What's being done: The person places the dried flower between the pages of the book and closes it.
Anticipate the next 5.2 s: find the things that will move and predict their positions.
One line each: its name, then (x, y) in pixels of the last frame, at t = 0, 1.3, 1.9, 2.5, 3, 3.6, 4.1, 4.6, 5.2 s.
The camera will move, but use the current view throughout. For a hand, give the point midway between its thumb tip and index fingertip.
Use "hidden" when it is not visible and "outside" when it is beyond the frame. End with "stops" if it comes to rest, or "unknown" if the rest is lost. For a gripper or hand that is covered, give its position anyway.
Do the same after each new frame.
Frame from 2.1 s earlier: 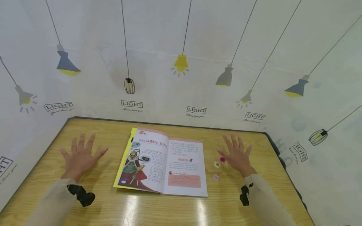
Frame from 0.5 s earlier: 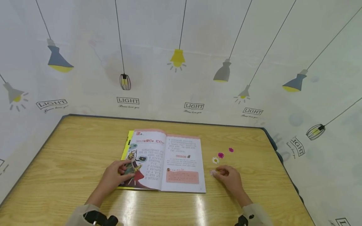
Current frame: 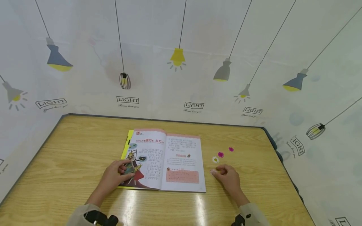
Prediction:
pale pink dried flower: (213, 172) (213, 170) (213, 169) (204, 165) (191, 161) stops
right hand: (213, 168) (214, 167) (214, 165) (205, 161) (194, 157) (192, 158) (192, 157) (194, 155) (204, 154)

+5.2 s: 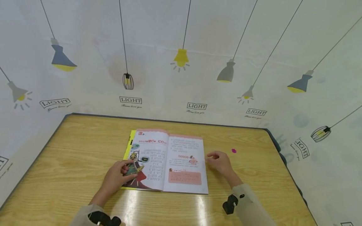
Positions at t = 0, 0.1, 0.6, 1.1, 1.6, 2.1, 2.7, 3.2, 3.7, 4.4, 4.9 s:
white dried flower with yellow center: (218, 161) (218, 161) (218, 161) (218, 161) (218, 161) (217, 161) (217, 161) (217, 161) (217, 161) (212, 162) (202, 166)
right hand: (206, 155) (208, 155) (218, 157) (219, 159) (218, 158) (218, 158) (218, 159) (218, 159) (218, 159) (212, 158) (203, 162)

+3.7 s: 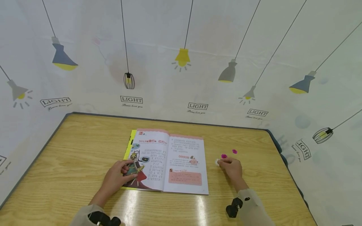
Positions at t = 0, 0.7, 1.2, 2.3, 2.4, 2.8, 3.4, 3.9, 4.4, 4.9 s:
white dried flower with yellow center: (218, 162) (212, 162) (203, 167) (194, 172) stops
right hand: (218, 159) (213, 159) (204, 162) (195, 168) (195, 168) (195, 167) (206, 161) (218, 157) (224, 154) (225, 153)

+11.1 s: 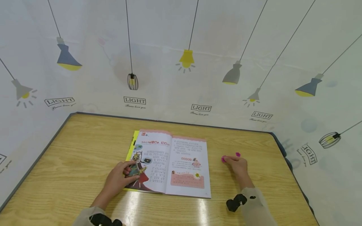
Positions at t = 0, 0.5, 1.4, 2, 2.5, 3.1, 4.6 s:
larger magenta dried flower: (224, 159) (208, 155) (199, 153) stops
right hand: (223, 155) (208, 152) (199, 151) (201, 149) (212, 148) (235, 147) (237, 150)

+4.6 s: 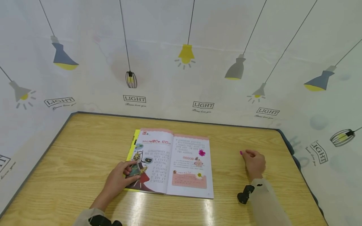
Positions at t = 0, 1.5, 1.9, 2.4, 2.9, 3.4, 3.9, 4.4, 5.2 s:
small magenta dried flower: (242, 153) (243, 152) (243, 152) (231, 151) (213, 152) (197, 153) (193, 152) stops
right hand: (241, 149) (243, 150) (243, 149) (231, 148) (214, 149) (198, 149) (193, 149) (191, 149) (197, 148)

